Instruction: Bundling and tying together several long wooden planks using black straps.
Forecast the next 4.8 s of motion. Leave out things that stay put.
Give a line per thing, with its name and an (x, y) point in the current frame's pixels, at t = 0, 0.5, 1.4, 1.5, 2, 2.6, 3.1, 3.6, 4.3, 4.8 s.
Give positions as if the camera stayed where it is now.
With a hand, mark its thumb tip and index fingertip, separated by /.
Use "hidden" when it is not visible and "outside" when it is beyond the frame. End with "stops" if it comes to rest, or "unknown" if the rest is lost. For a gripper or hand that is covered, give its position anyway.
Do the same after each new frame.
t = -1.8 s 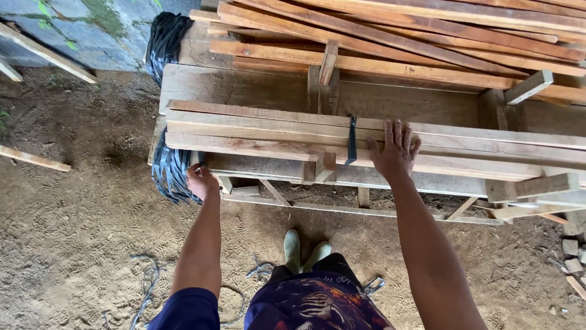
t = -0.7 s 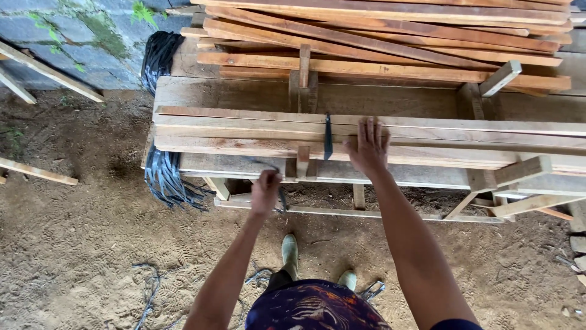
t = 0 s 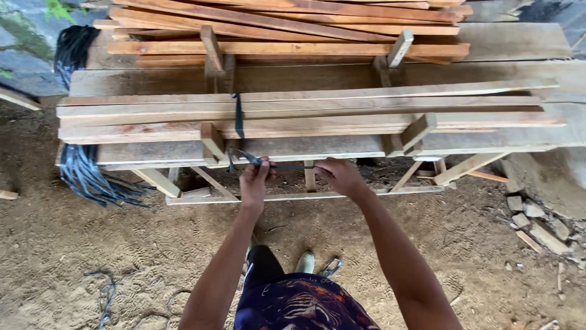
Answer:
black strap: (279, 165) (312, 126) (366, 69) (363, 75) (361, 83) (359, 88) (357, 102) (358, 95) (374, 92) (379, 111)
left hand: (266, 161)/(267, 159) (279, 128)/(278, 128) (339, 110)/(330, 88) (343, 113)/(335, 92) (335, 141)/(339, 99) (336, 143)/(340, 100) (348, 168)/(357, 155) (359, 142)/(356, 139) (357, 152)/(354, 147) (356, 152)/(353, 153)
right hand: (317, 170)/(314, 169) (379, 125)/(377, 116) (372, 81)/(378, 87) (368, 84)/(374, 89) (365, 88)/(369, 95) (366, 89)/(365, 91) (360, 97)/(359, 98) (362, 92)/(361, 98) (359, 92)/(356, 94) (368, 93)/(367, 93)

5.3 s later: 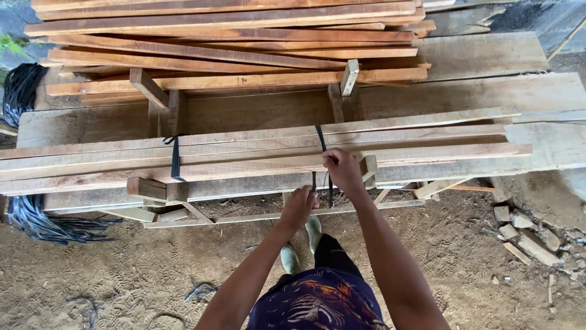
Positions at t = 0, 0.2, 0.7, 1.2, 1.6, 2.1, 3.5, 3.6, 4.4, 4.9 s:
black strap: (322, 145) (321, 139) (320, 141) (313, 139) (313, 140) (309, 138) (313, 142) stops
left hand: (319, 196)/(316, 192) (315, 187)/(317, 180) (315, 167)/(320, 163) (313, 126)/(314, 124) (313, 118)/(317, 121) (308, 113)/(306, 121) (324, 126)/(313, 119) (321, 125)/(313, 120) (315, 124)/(315, 130) (310, 119)/(315, 131)
right hand: (328, 160)/(324, 156) (324, 154)/(322, 151) (319, 124)/(316, 120) (311, 103)/(316, 111) (313, 106)/(307, 111) (315, 106)/(310, 104) (314, 107)/(316, 112) (315, 106)/(315, 110) (324, 129)/(320, 128) (322, 121)/(313, 116)

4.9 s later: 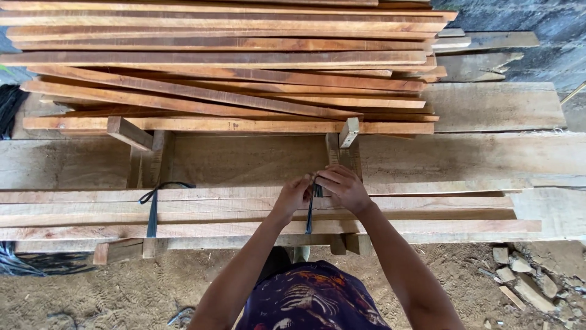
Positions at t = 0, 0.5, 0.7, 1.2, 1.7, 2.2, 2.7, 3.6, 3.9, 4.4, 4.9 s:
black strap: (310, 206) (310, 207) (312, 206) (312, 205) (309, 202) (317, 197) (312, 194) (312, 198) (310, 192) (310, 206) (310, 213)
left hand: (308, 176)/(313, 189) (311, 177)/(312, 180) (313, 178)/(312, 180) (309, 173)/(309, 179) (302, 176)/(300, 186) (313, 155)/(319, 167) (303, 172)/(305, 189) (307, 174)/(311, 188) (299, 165)/(299, 180) (299, 183)/(307, 199) (302, 186)/(304, 203)
right hand: (322, 180)/(311, 177) (321, 193)/(322, 187) (316, 175)/(319, 175) (310, 171)/(310, 166) (308, 160)/(313, 171) (326, 142)/(325, 149) (322, 140)/(327, 146) (308, 149)/(305, 158) (313, 137)/(312, 148) (300, 156)/(300, 167) (304, 159)/(302, 168)

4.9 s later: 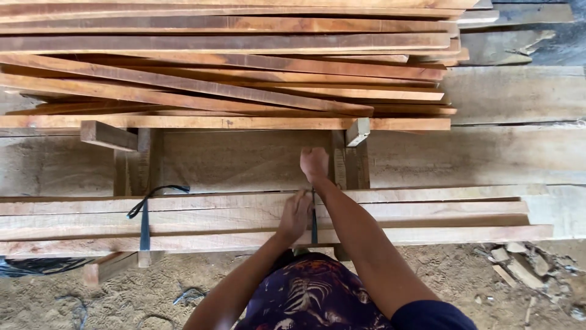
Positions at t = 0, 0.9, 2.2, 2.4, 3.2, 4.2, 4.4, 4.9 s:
black strap: (314, 215) (315, 219) (314, 222) (312, 223) (314, 224) (327, 226) (332, 230) (334, 230)
left hand: (307, 191)/(309, 210) (306, 203)/(318, 216) (307, 209)/(314, 219) (306, 207)/(315, 216) (309, 210)/(314, 224) (317, 184)/(317, 196) (315, 178)/(317, 190) (315, 204)/(319, 187)
right hand: (308, 151)/(305, 161) (304, 162)/(305, 171) (303, 160)/(301, 172) (297, 163)/(298, 173) (306, 158)/(303, 170) (346, 187)/(343, 186) (339, 224)/(333, 211) (338, 227)/(328, 206)

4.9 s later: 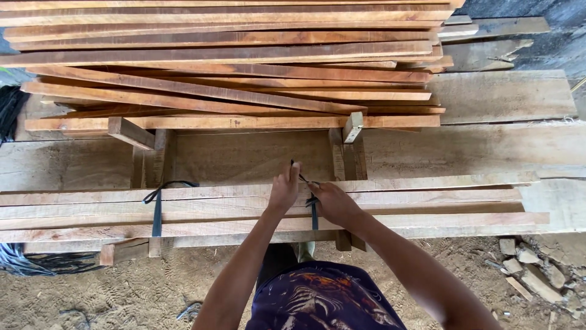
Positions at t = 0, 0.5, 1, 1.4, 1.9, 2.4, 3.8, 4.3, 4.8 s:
left hand: (296, 182)/(298, 164) (308, 174)/(311, 187) (313, 175)/(315, 178) (310, 186)/(308, 178) (312, 185)/(310, 182) (314, 183)/(309, 180) (312, 189)/(301, 186) (311, 188)/(310, 184) (312, 186)/(309, 183)
right hand: (317, 200)/(308, 182) (315, 200)/(309, 188) (326, 185)/(319, 187) (325, 177)/(316, 164) (300, 161)/(299, 137) (314, 184)/(315, 181) (313, 189)/(314, 190) (318, 185)/(318, 189) (315, 182)/(315, 186)

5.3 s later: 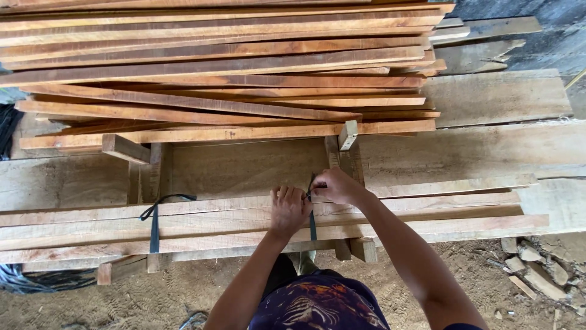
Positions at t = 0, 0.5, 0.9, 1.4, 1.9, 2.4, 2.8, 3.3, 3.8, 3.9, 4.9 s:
black strap: (312, 215) (310, 215) (309, 214) (309, 215) (308, 214) (308, 214) (311, 224) (297, 207) stops
bundle of long pale wooden planks: (246, 222) (246, 222) (246, 222) (246, 222) (246, 222) (246, 222) (243, 221) (230, 232) (218, 231) stops
left hand: (306, 198)/(302, 200) (308, 196)/(299, 198) (307, 196)/(303, 198) (308, 198)/(304, 202) (307, 202)/(303, 205) (306, 202)/(303, 206) (312, 211)/(309, 207) (260, 232)/(259, 206) (189, 228)/(198, 216) (185, 227)/(194, 215) (185, 225)/(194, 209)
right hand: (316, 197)/(315, 194) (317, 184)/(321, 182) (307, 185)/(307, 179) (305, 172)/(305, 182) (300, 173)/(303, 180) (300, 168)/(304, 178) (309, 161)/(315, 172) (298, 208)/(307, 184) (298, 243)/(294, 207) (303, 239)/(290, 207) (312, 230)/(295, 201)

